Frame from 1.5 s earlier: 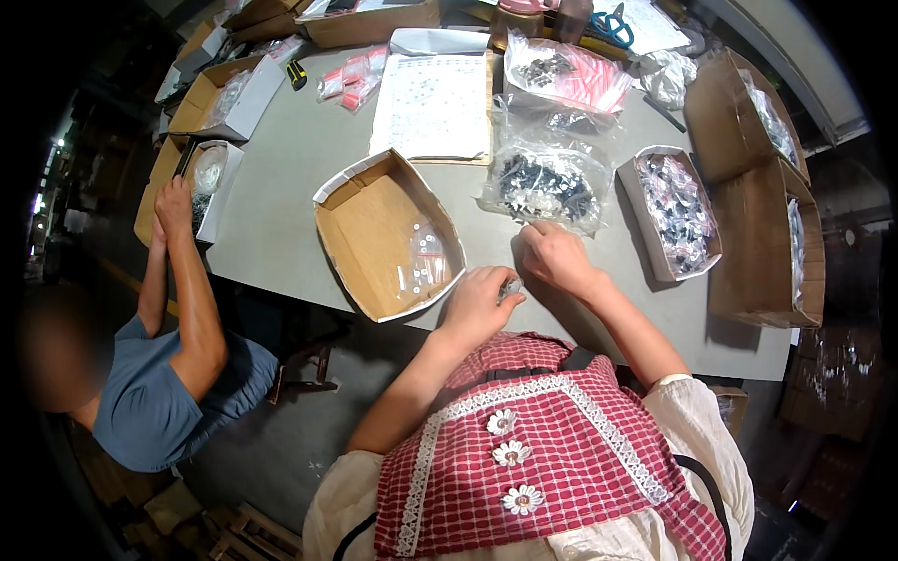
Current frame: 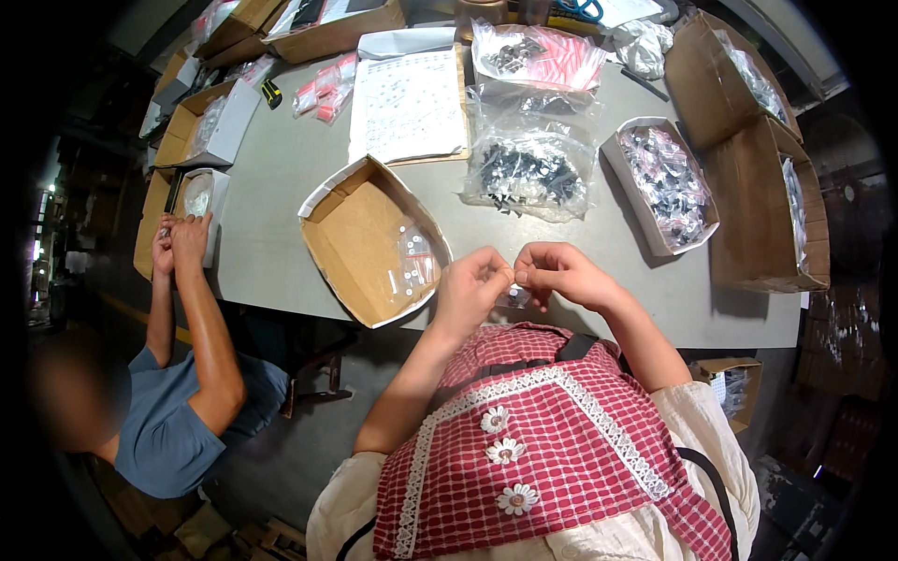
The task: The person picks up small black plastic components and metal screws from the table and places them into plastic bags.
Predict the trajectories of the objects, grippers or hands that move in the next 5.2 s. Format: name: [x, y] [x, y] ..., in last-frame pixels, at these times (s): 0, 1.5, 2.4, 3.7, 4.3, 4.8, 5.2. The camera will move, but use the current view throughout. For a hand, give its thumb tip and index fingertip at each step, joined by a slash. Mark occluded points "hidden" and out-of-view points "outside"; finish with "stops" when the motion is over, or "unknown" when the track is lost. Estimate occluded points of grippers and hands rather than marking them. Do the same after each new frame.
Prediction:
small clear zip bag: [515, 295] [697, 154] stops
left hand: [508, 272]/[505, 281] [491, 263]/[485, 263] [511, 282]/[503, 276] [518, 292]/[509, 271] [522, 285]/[513, 266] [525, 283]/[519, 257] [507, 267]/[501, 248]
right hand: [517, 275]/[520, 280] [519, 274]/[519, 277] [526, 272]/[534, 271] [555, 252]/[551, 231] [548, 247]/[545, 241] [537, 269]/[529, 257] [528, 263]/[530, 248]

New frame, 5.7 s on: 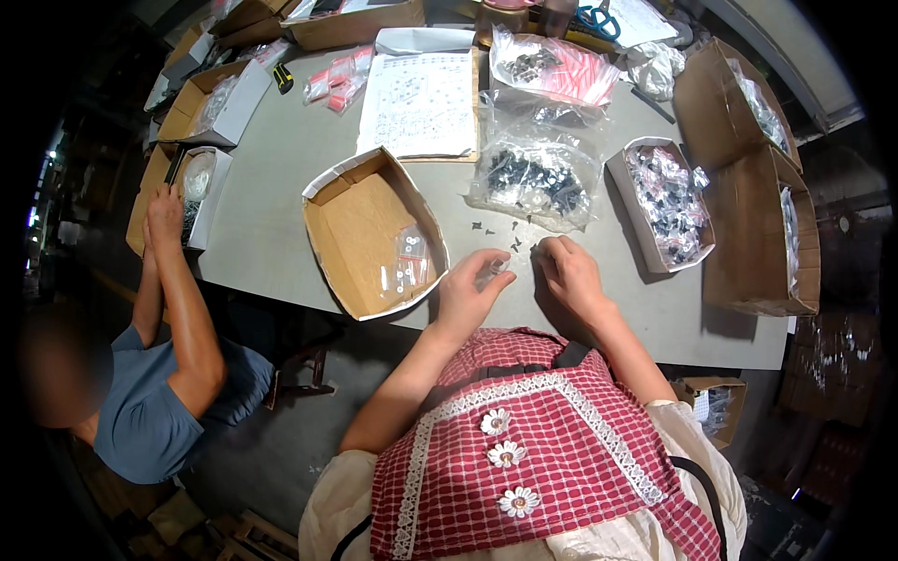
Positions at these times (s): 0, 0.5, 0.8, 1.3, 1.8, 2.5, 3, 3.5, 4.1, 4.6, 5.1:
small clear zip bag: [490, 272] [499, 274] [498, 282] [528, 280] [518, 290] [500, 254] [520, 243] hidden hidden hidden hidden
small clear zip bag: hidden hidden hidden hidden hidden hidden hidden [392, 250] [369, 239] [435, 235] [508, 233]
left hand: [510, 276]/[505, 257] [508, 280]/[508, 253] [509, 282]/[510, 259] [520, 264]/[519, 262] [514, 264]/[512, 273] [495, 254]/[505, 250] [496, 270]/[505, 281] [396, 262]/[374, 262] [358, 240]/[353, 244] [418, 218]/[416, 208] [493, 244]/[490, 222]
right hand: [544, 259]/[543, 252] [528, 272]/[523, 258] [519, 278]/[517, 265] [543, 265]/[542, 253] [529, 268]/[529, 278] [563, 260]/[556, 248] [532, 246]/[528, 246] [630, 234]/[625, 224] [679, 185]/[698, 183] [615, 192]/[624, 171] [513, 244]/[516, 231]

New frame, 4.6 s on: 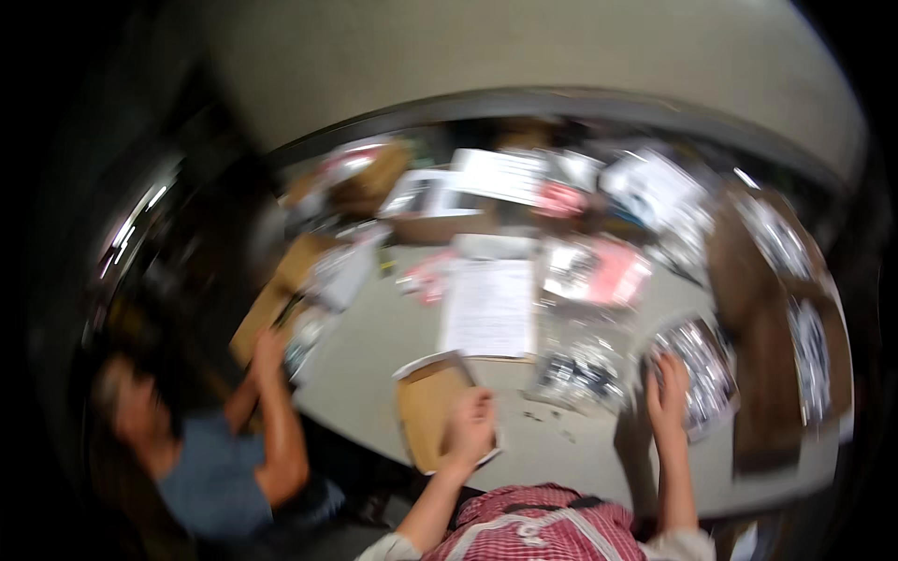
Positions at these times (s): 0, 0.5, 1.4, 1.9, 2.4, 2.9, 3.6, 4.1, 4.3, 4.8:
small clear zip bag: [502, 417] [557, 419] [565, 446] [572, 461] [565, 460] [550, 457] [553, 451] stops
left hand: [490, 404]/[490, 396] [544, 428]/[543, 411] [558, 443]/[556, 432] [571, 463]/[572, 474] [559, 473]/[563, 451] [557, 463]/[557, 442] stops
right hand: [649, 379]/[656, 359] [562, 427]/[566, 417] [575, 456]/[583, 462] [583, 470]/[580, 477] [572, 459]/[574, 470] [577, 417]/[573, 407] [579, 430]/[578, 417] [570, 438]/[568, 429] [589, 440]/[590, 422] [568, 446]/[568, 436]

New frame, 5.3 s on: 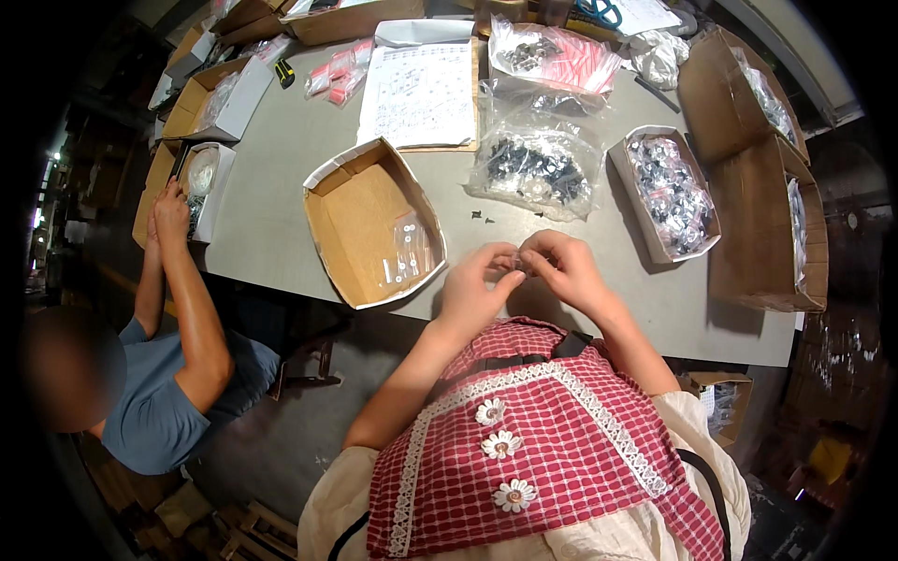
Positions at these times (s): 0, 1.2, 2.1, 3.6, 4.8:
small clear zip bag: [515, 264] [528, 284] [519, 289] hidden hidden
small clear zip bag: hidden hidden hidden [403, 238] [506, 288]
left hand: [515, 272]/[512, 253] [518, 268]/[515, 268] [514, 272]/[526, 275] [396, 244]/[383, 251] [506, 282]/[502, 291]
right hand: [524, 256]/[526, 255] [531, 272]/[531, 272] [532, 277]/[525, 261] [499, 268]/[488, 258] [511, 292]/[519, 297]

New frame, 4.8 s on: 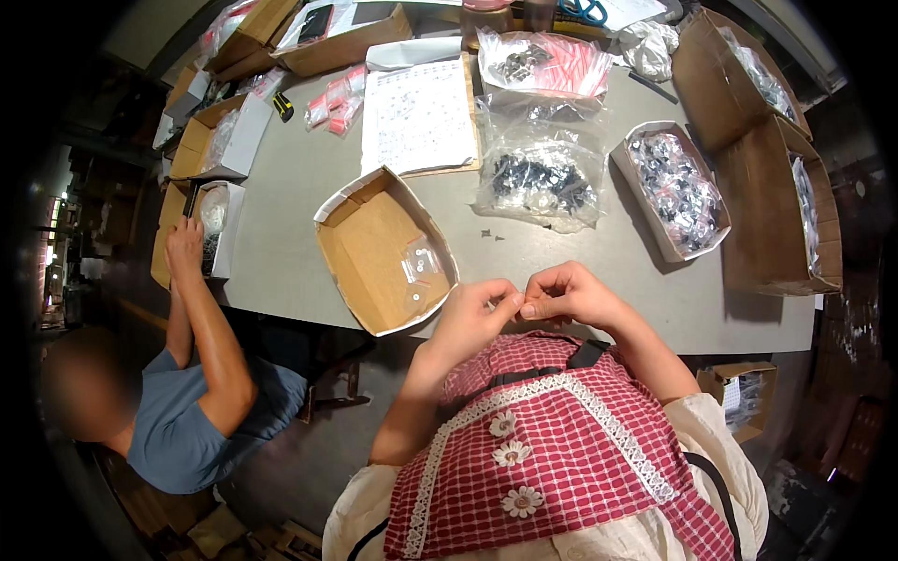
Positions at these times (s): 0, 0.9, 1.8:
small clear zip bag: [521, 304] [516, 280] [503, 284]
left hand: [520, 299]/[518, 307] [524, 292]/[517, 268] [515, 288]/[505, 261]
right hand: [526, 309]/[534, 313] [550, 251]/[551, 249] [523, 280]/[518, 270]

